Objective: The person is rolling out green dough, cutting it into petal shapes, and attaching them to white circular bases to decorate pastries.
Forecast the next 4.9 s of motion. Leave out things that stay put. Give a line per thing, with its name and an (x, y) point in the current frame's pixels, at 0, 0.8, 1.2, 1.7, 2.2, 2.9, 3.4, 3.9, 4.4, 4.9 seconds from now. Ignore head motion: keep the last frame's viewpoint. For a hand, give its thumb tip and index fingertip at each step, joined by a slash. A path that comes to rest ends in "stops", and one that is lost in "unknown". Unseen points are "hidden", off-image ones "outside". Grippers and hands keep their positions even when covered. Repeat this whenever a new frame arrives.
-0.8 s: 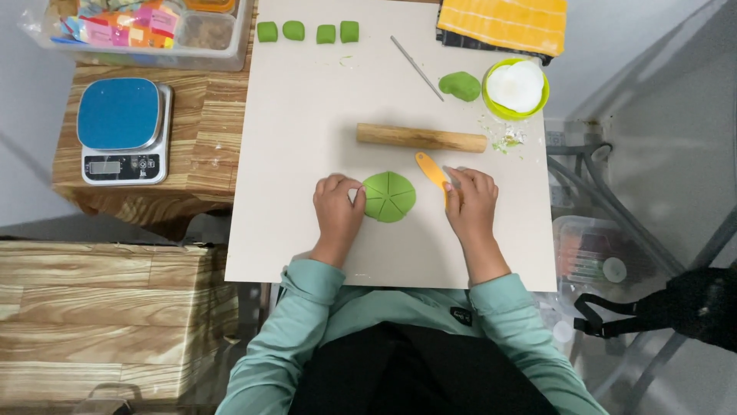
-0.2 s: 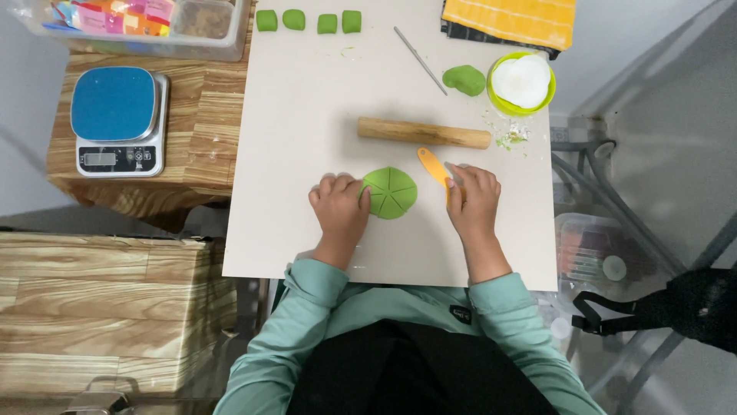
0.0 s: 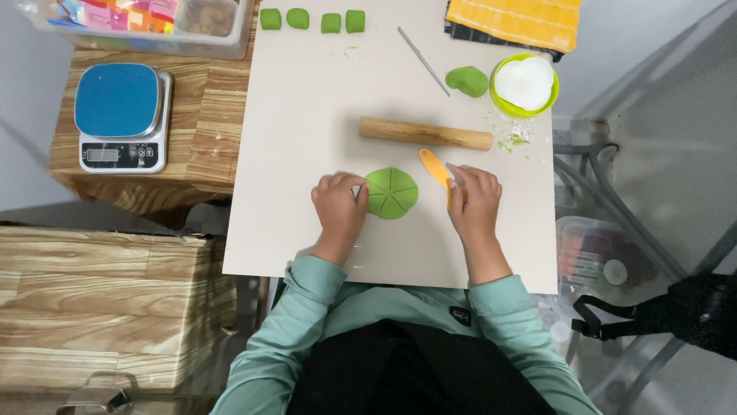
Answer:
left hand: (365, 187)/(363, 186) (380, 190)/(370, 184) (375, 192)/(372, 193) (372, 192)/(371, 193) (372, 194)/(371, 193) (377, 188)/(373, 192) stops
right hand: (451, 181)/(452, 169) (381, 183)/(381, 179) (383, 180)/(386, 184) (382, 187)/(379, 184) (381, 184)/(386, 185) (384, 180)/(384, 181) (385, 180)/(380, 179) (392, 175)/(389, 182) (386, 184)/(377, 173) (385, 181)/(381, 177)

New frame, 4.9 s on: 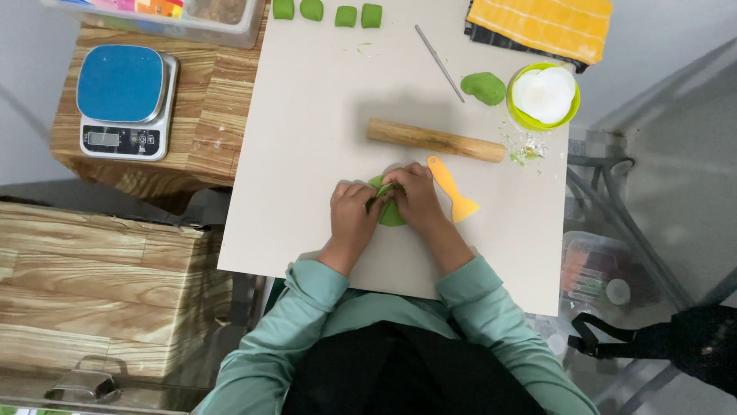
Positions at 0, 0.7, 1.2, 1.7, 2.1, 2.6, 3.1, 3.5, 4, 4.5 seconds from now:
left hand: (382, 197)/(377, 197) (377, 194)/(377, 196) (385, 197)/(384, 199) (386, 198)/(384, 198) (386, 201)/(385, 200) (384, 203)/(383, 204) (381, 205)/(381, 206) (383, 211)/(380, 210) stops
right hand: (390, 187)/(386, 183) (388, 185)/(385, 184) (391, 184)/(387, 182) (394, 182)/(390, 180) (395, 185)/(392, 184) (397, 190)/(396, 189) (395, 194)/(394, 194) (404, 203)/(396, 199) (418, 208)/(409, 201) (386, 220)/(395, 223)

